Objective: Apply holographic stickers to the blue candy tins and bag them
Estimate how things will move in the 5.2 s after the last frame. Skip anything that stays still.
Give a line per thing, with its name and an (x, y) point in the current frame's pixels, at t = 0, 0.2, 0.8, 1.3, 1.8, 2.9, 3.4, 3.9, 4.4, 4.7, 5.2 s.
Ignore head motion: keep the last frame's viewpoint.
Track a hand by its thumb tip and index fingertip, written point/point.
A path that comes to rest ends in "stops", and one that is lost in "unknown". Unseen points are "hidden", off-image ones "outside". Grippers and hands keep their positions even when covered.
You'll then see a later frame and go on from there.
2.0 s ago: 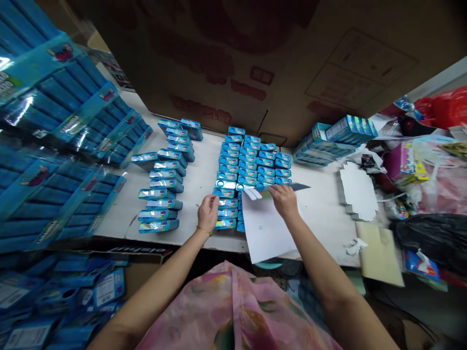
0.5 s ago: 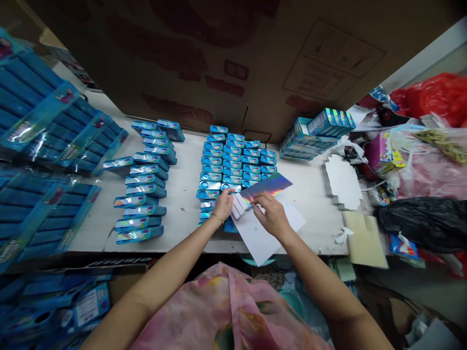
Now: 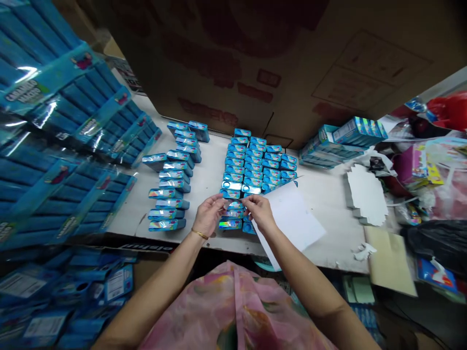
holographic sticker sheet with white backing: (289, 222) (289, 222) (289, 222) (289, 222) (289, 222) (276, 223) (277, 222) (278, 212) (278, 212) (278, 212) (269, 213)
holographic sticker: (233, 199) (225, 200) (224, 192) (225, 192) stops
holographic sticker: hidden hidden hidden hidden hidden hidden (269, 190) (226, 188) (226, 184) (227, 186) (232, 185)
left hand: (221, 197)/(223, 195) (218, 201)/(214, 194) (217, 191)/(216, 182) (219, 190)/(217, 185) (214, 201)/(221, 191) (256, 192)/(252, 190) (251, 191)/(250, 187) (220, 187)/(218, 182) (219, 182)/(216, 177) (217, 185)/(218, 180) (225, 178)/(229, 177)
right hand: (243, 199)/(243, 203) (233, 198)/(234, 201) (233, 193)/(232, 194) (233, 194)/(234, 193) (248, 191)/(243, 178) (266, 189)/(261, 184) (275, 188)/(273, 191) (234, 186)/(233, 189) (234, 184)/(232, 186) (235, 188)/(234, 183) (266, 175)/(263, 166)

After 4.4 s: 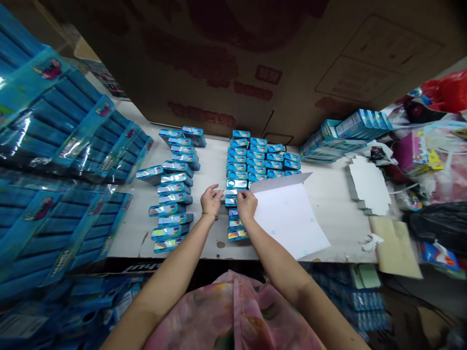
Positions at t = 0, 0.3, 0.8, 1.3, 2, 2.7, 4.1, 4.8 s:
holographic sticker sheet with white backing: (287, 216) (287, 216) (281, 220) (295, 231) (298, 232) (291, 227) (289, 229) (286, 228)
holographic sticker: hidden hidden hidden hidden (289, 196) (236, 185) stops
left hand: (224, 191)/(220, 185) (221, 193)/(222, 187) (231, 187)/(234, 185) (273, 201)/(266, 197) (268, 204)/(263, 198) (229, 184)/(225, 180) (259, 185)/(259, 187) (267, 200)/(261, 195)
right hand: (240, 191)/(237, 192) (241, 195)/(240, 190) (274, 180)/(270, 170) (289, 206)/(282, 199) (298, 197)/(296, 199) (245, 182)/(243, 186) (289, 193)/(282, 189) (284, 196)/(278, 194)

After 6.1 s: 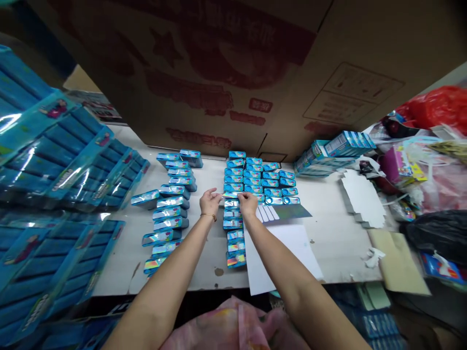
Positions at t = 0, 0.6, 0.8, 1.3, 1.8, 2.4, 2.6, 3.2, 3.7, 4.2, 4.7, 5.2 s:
holographic sticker sheet with white backing: (281, 245) (281, 245) (281, 245) (286, 244) (288, 243) (287, 244) (287, 244) (287, 244) (287, 244) (278, 251) (274, 255) (272, 253)
holographic sticker: hidden hidden hidden hidden hidden (254, 194) (239, 193) (230, 186) (235, 187) stops
left hand: (223, 194)/(217, 188) (221, 197)/(221, 193) (229, 196)/(231, 194) (274, 215)/(273, 204) (275, 214)/(272, 204) (245, 190)/(244, 189) (234, 190)/(228, 186) (223, 186)/(218, 180) (223, 193)/(226, 186) (278, 214)/(273, 212) (272, 216)/(272, 215) (260, 215)/(260, 212)
right hand: (239, 194)/(238, 195) (241, 200)/(236, 194) (269, 198)/(266, 191) (285, 215)/(280, 208) (291, 211)/(286, 210) (262, 190)/(262, 191) (246, 187)/(247, 190) (238, 185)/(237, 186) (253, 186)/(248, 180) (286, 228)/(279, 221) (285, 214)/(277, 211) (277, 203)/(272, 200)

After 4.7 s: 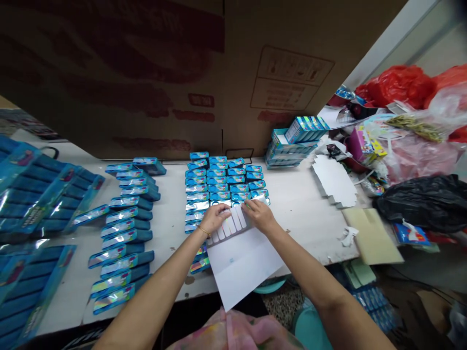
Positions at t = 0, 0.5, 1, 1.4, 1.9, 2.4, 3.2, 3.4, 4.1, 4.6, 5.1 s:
holographic sticker sheet with white backing: (243, 253) (241, 251) (242, 251) (243, 251) (243, 251) (243, 251) (243, 251) (248, 249) (236, 257) (230, 254) (228, 252)
holographic sticker: hidden hidden (236, 213) (216, 192) (191, 190) (189, 181) (195, 181) (195, 181) (195, 181) (195, 181) hidden
holographic sticker: hidden hidden hidden hidden hidden hidden hidden hidden hidden (221, 199) (190, 180)
left hand: (231, 213)/(233, 212) (222, 214)/(224, 211) (222, 213)/(224, 211) (201, 197)/(210, 196) (184, 192)/(181, 186) (180, 182)/(176, 176) (182, 187)/(187, 183) (213, 193)/(216, 195) (235, 212)/(230, 216) (220, 207)/(219, 205) (183, 178)/(182, 176)
right hand: (246, 209)/(240, 207) (236, 198)/(232, 197) (239, 211)/(238, 213) (220, 188)/(223, 192) (197, 184)/(201, 188) (195, 177)/(196, 180) (210, 186)/(211, 184) (245, 203)/(241, 200) (240, 212)/(233, 204) (220, 193)/(218, 195) (194, 177)/(197, 177)

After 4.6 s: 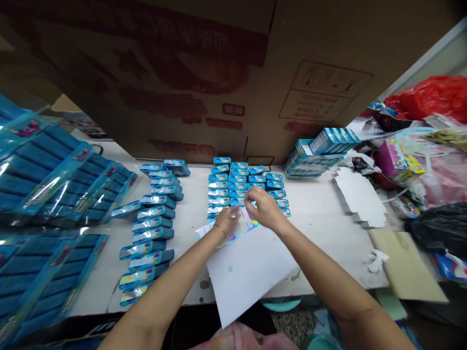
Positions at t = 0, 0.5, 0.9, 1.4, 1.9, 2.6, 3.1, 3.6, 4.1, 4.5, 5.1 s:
holographic sticker sheet with white backing: (247, 262) (244, 259) (244, 259) (244, 259) (244, 259) (244, 259) (242, 252) (245, 255) (249, 254) stops
holographic sticker: (246, 206) (215, 184) (212, 177) (214, 178) (214, 177) (217, 182) (217, 182) (217, 182) hidden hidden hidden
holographic sticker: hidden hidden hidden hidden hidden hidden hidden hidden (227, 180) (213, 171) (218, 170)
left hand: (241, 213)/(241, 211) (210, 181)/(208, 180) (205, 176)/(202, 171) (205, 179)/(204, 175) unknown
right hand: (246, 201)/(244, 202) (219, 181)/(222, 182) (218, 175)/(218, 177) (220, 175)/(220, 175) (221, 182)/(213, 178) (236, 191)/(232, 182) (255, 212)/(254, 199) (259, 209)/(255, 210) (233, 176)/(234, 177) (218, 167)/(219, 169) (224, 166)/(222, 167)

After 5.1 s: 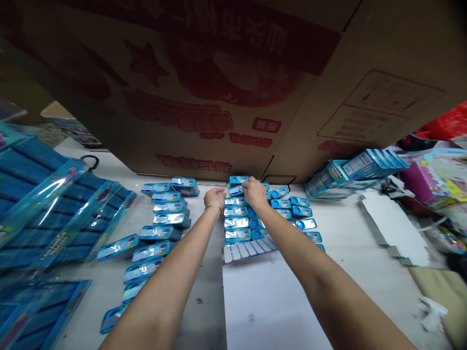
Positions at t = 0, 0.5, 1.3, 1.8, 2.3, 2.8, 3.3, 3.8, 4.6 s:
holographic sticker sheet with white backing: (271, 299) (265, 302) (261, 298) (266, 297) (265, 292) stops
holographic sticker: hidden hidden hidden hidden (257, 197) (235, 179) (236, 179) (241, 178) (241, 178)
left hand: (226, 193)/(225, 190) (274, 246)/(269, 229) (277, 251)/(274, 234) (277, 251)/(274, 235) (235, 196)/(244, 199) (227, 179)/(225, 172) (226, 182)/(229, 176) (230, 188)/(230, 184) (231, 191)/(231, 189)
right hand: (245, 188)/(241, 188) (290, 235)/(287, 222) (294, 238)/(289, 231) (298, 241)/(292, 242) (264, 189)/(265, 192) (243, 177)/(241, 177) (246, 178)/(242, 176) (249, 193)/(240, 191) (247, 191)/(240, 188)

